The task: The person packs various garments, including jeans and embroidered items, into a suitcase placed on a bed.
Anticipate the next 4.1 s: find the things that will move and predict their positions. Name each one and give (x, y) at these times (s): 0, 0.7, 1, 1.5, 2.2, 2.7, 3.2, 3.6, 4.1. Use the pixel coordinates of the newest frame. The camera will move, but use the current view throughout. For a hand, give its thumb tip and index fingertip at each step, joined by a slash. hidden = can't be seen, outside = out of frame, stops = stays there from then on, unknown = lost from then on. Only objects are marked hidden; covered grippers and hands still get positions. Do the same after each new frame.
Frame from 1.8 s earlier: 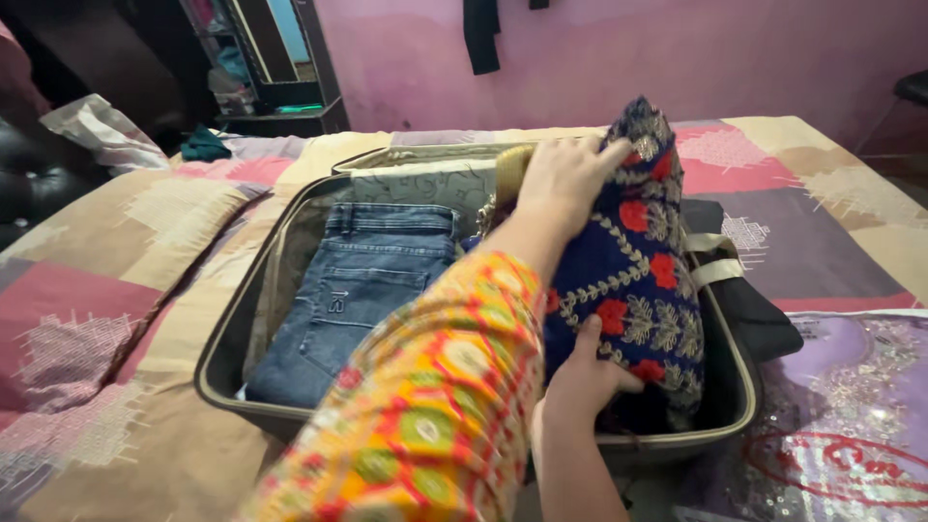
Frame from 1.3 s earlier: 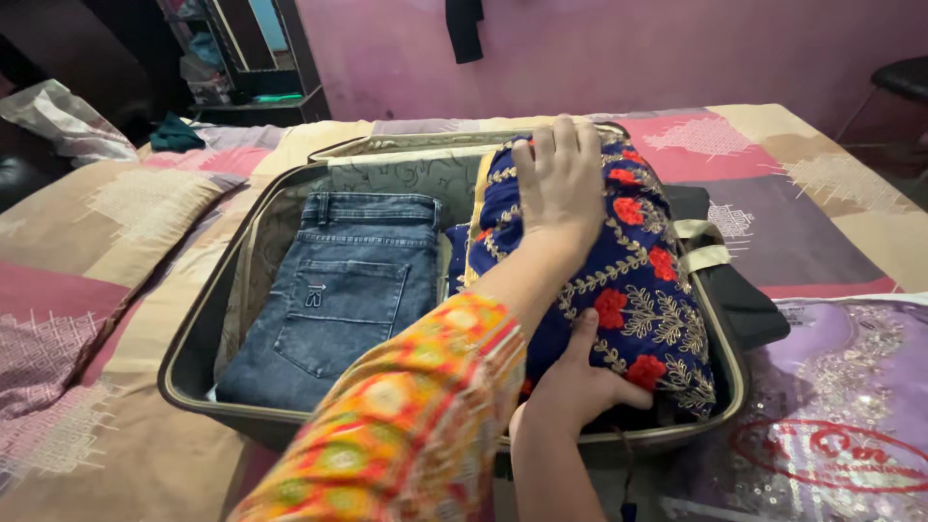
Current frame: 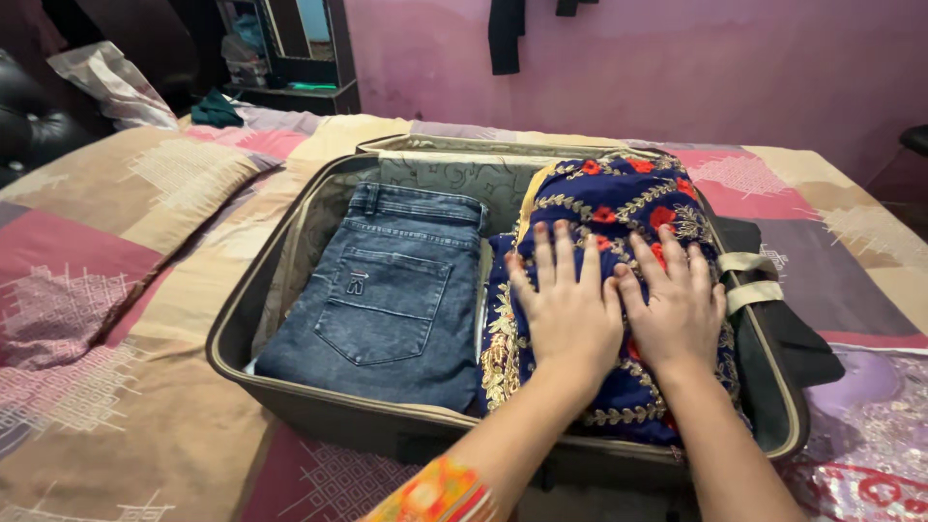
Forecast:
left hand: (615, 285)/(591, 239) (607, 280)/(591, 242) (606, 295)/(590, 250) (606, 289)/(590, 240) (620, 327)/(601, 256) (616, 359)/(586, 282) (608, 415)/(573, 325) (595, 438)/(550, 360) (735, 474)/(669, 373)
right hand: (618, 275)/(635, 238) (597, 228)/(616, 197) (604, 227)/(618, 202) (603, 292)/(618, 239) (604, 283)/(616, 237) (604, 292)/(619, 240) (654, 367)/(670, 291) (778, 439)/(790, 344) (924, 485)/outside

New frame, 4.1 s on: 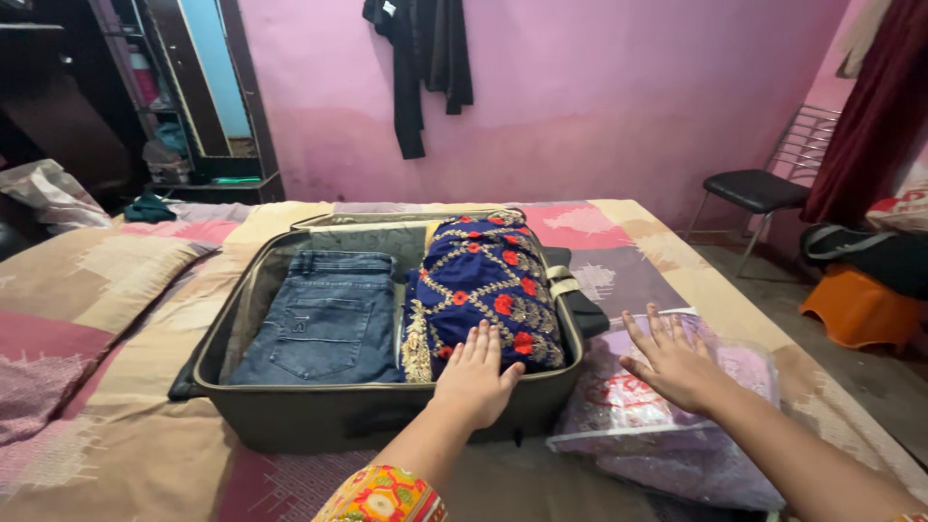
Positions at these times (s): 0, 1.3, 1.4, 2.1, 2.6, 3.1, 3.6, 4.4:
lilac embroidered suit in plastic packet with red logo: (645, 384) (644, 374) (649, 375) (680, 422) (671, 424) (688, 433) (721, 429) (678, 353)
left hand: (521, 365)/(491, 325) (642, 403)/(622, 359) (646, 405)/(624, 362) (671, 430)/(642, 383) (634, 406)/(605, 376) (646, 418)/(599, 379) (682, 414)/(621, 353) (629, 342)/(608, 281)
right hand: (624, 362)/(628, 316) (648, 384)/(682, 340) (656, 389)/(685, 343) (650, 397)/(642, 364) (674, 383)/(687, 351) (698, 387)/(736, 359) (745, 380)/(779, 360) (729, 309)/(741, 293)

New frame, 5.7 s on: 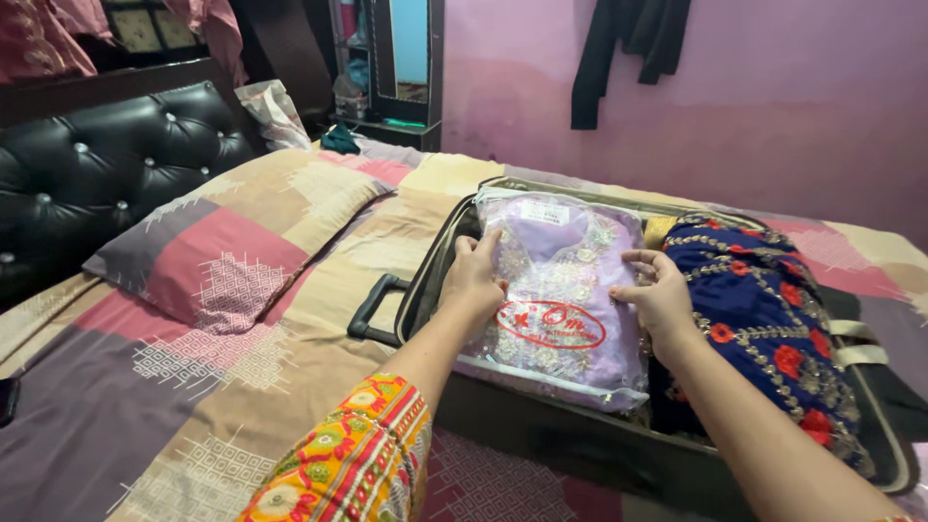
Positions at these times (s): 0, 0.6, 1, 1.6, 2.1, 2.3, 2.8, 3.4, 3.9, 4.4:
lilac embroidered suit in plastic packet with red logo: (555, 290) (533, 306) stops
left hand: (502, 287)/(497, 232) (505, 312)/(488, 276) (512, 314)/(495, 277) (533, 350)/(537, 302) (551, 349)/(539, 304) (586, 349)/(567, 304) (766, 385)/(720, 323) outside outside outside
right hand: (610, 291)/(623, 254) (561, 330)/(585, 293) (558, 333)/(584, 298) (557, 364)/(573, 303) (568, 357)/(578, 299) (600, 360)/(609, 302) (791, 398)/(807, 330) outside outside outside

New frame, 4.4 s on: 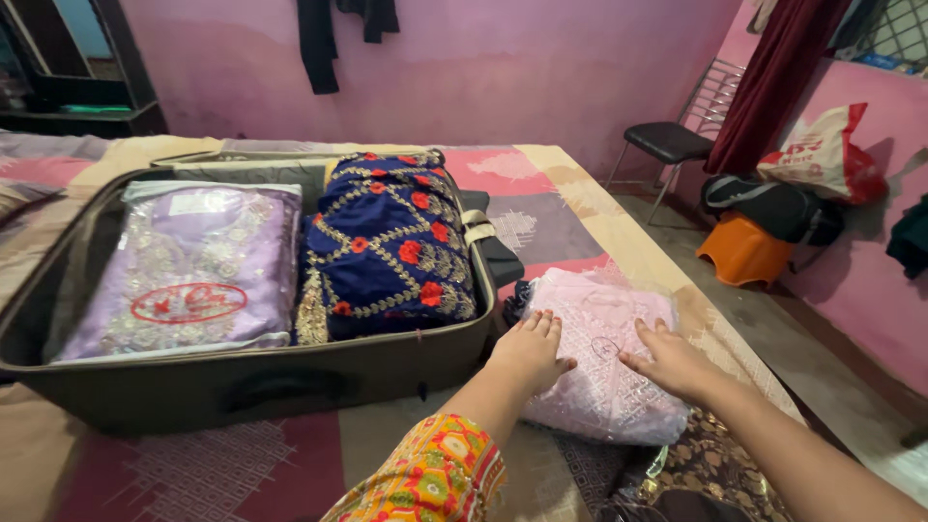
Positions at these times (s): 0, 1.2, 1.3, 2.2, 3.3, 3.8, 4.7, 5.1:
pale pink garment in clear plastic packet: (602, 355) (590, 361) (592, 362) (651, 344) (600, 277) (536, 254) (305, 218) (172, 224)
left hand: (573, 362)/(553, 314) (564, 392)/(533, 335) (567, 392)/(538, 334) (619, 374)/(586, 324) (561, 316)/(515, 264) (486, 296)/(434, 245) (212, 273)/(145, 224) (68, 277)/outside
right hand: (622, 356)/(642, 320) (609, 373)/(634, 331) (611, 374)/(636, 330) (688, 360)/(708, 318) (637, 287)/(658, 242) (572, 264)/(593, 213) (318, 228)/(359, 164) (177, 230)/(226, 173)

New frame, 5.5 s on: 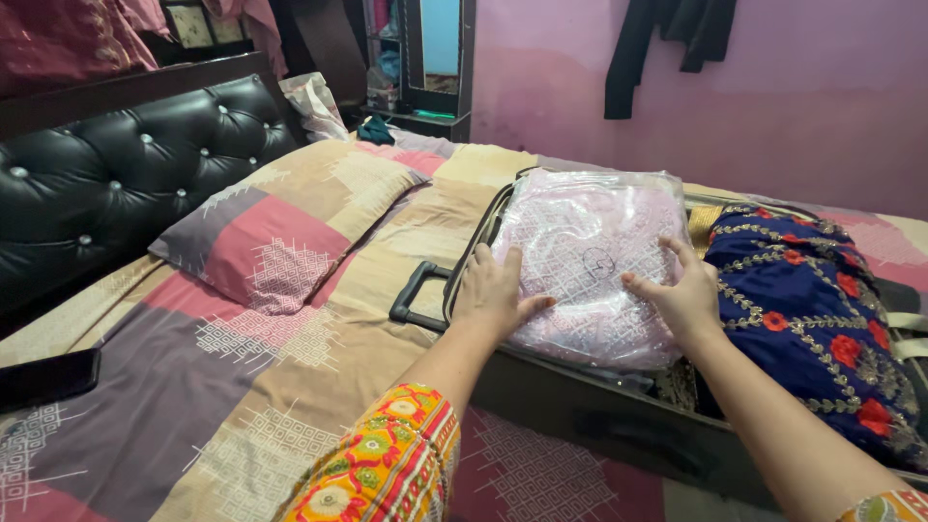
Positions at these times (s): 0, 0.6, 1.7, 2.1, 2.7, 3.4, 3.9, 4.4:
pale pink garment in clear plastic packet: (592, 268) (574, 288) (579, 277) stops
left hand: (550, 304)/(512, 255) (552, 303)/(521, 253) (555, 296)/(542, 253) (561, 290)/(535, 241) (562, 295)/(539, 247) (553, 287)/(532, 248) (555, 286)/(533, 246) (581, 297)/(552, 254)
right hand: (621, 281)/(662, 243) (593, 268)/(618, 234) (556, 264)/(574, 231) (557, 250)/(578, 220) (557, 253)/(577, 222) (577, 278)/(609, 254) (580, 285)/(612, 255) (632, 327)/(656, 282)

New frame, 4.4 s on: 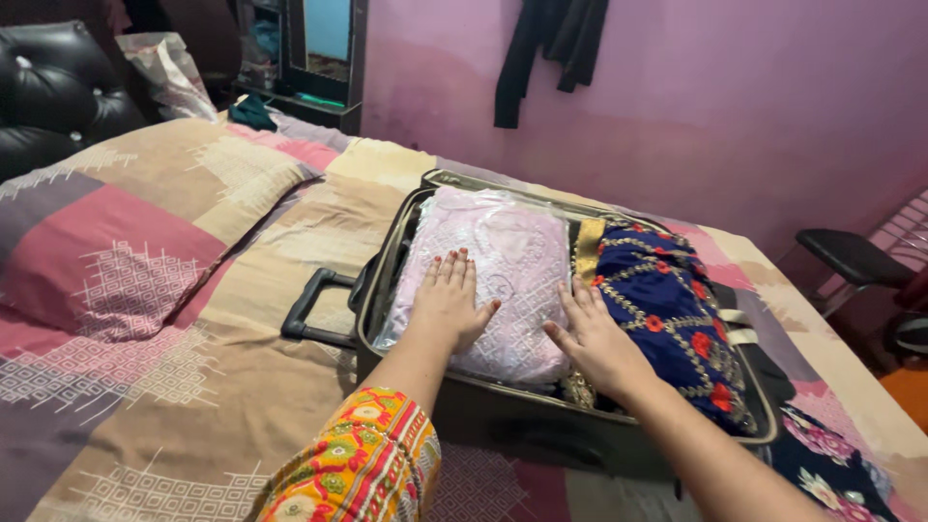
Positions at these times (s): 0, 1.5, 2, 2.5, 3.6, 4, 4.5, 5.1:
left hand: (497, 301)/(467, 257) (787, 382)/(741, 326) (907, 445)/(852, 381) (899, 484)/(862, 425) (826, 489)/(791, 444) (789, 453)/(765, 430) (760, 425)/(743, 420) (808, 453)/(744, 416)
right hand: (547, 329)/(565, 285) (868, 435)/(869, 396) (890, 454)/(889, 413) (905, 493)/(908, 459) (847, 480)/(858, 459) (854, 472)/(864, 454) (859, 460)/(860, 442) (872, 458)/(860, 460)

